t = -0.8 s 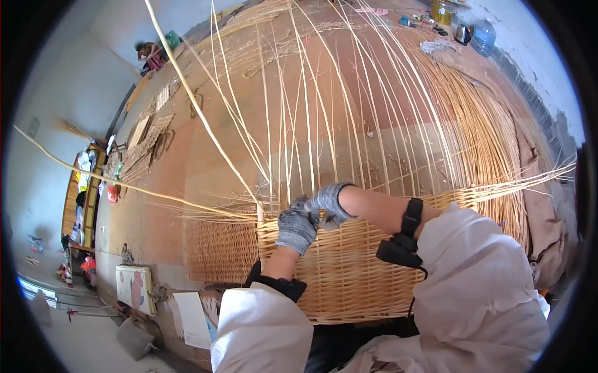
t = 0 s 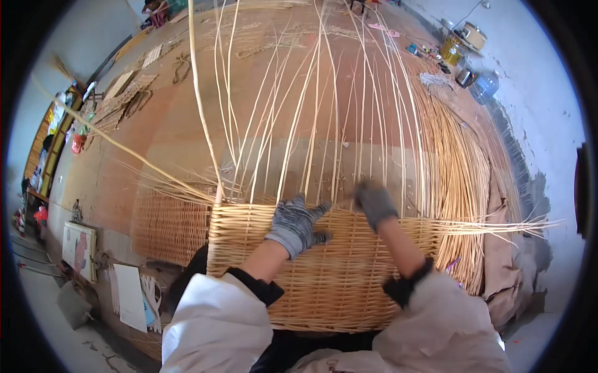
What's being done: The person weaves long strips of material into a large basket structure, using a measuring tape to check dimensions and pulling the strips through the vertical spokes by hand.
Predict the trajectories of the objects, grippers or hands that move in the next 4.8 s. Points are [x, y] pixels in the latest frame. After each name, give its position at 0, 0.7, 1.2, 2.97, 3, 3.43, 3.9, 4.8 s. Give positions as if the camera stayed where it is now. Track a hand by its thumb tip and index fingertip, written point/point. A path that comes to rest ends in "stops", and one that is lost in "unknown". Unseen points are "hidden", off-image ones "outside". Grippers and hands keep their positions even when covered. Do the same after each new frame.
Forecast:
large woven wicker basket panel: [322, 266] [328, 265] [355, 259] [264, 264] [268, 265] [299, 277] [300, 268] [342, 257]
long pale willow strip: [360, 140] [453, 174] [416, 150] hidden hidden hidden hidden hidden
long pale willow strip: [199, 103] [199, 103] [199, 103] [226, 134] [230, 133] [308, 215] [322, 171] [411, 177]
long pale willow strip: [117, 145] [117, 145] [117, 145] [241, 127] [259, 123] [185, 140] stops
left hand: [330, 226]/[324, 196] [327, 204]/[308, 204] [395, 230]/[383, 203] [220, 208]/[218, 203] [222, 211]/[219, 206] [210, 222]/[204, 216] [291, 234]/[278, 208] [409, 232]/[400, 209]
right hand: [354, 195]/[352, 187] [378, 189]/[376, 190] [398, 169]/[404, 159] [249, 152]/[250, 152] [251, 146]/[252, 146] [307, 205]/[310, 199] [325, 151]/[324, 148] [406, 186]/[407, 175]

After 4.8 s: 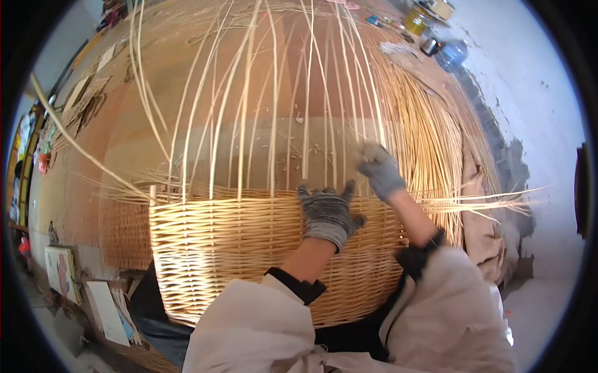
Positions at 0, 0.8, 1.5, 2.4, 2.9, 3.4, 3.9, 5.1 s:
large woven wicker basket panel: [280, 256] [300, 250] [285, 246] [155, 257] [180, 247] [195, 265] [228, 262] [286, 247]
long pale willow strip: [360, 149] [433, 177] [464, 194] hidden hidden hidden hidden hidden
long pale willow strip: [79, 149] [79, 149] [79, 149] [68, 208] [161, 176] [246, 131] [230, 111] [330, 146]
left hand: [365, 221]/[352, 191] [406, 212]/[396, 180] [411, 214]/[395, 191] [103, 202]/[114, 206] [132, 190]/[142, 196] [124, 171]/[132, 169] [184, 189]/[173, 189] [347, 204]/[326, 176]
right hand: [359, 161]/[359, 147] [426, 179]/[419, 171] [413, 195]/[415, 194] [53, 209]/[53, 212] [170, 151]/[169, 156] [207, 171]/[198, 177] [238, 132]/[238, 129] [328, 145]/[330, 137]

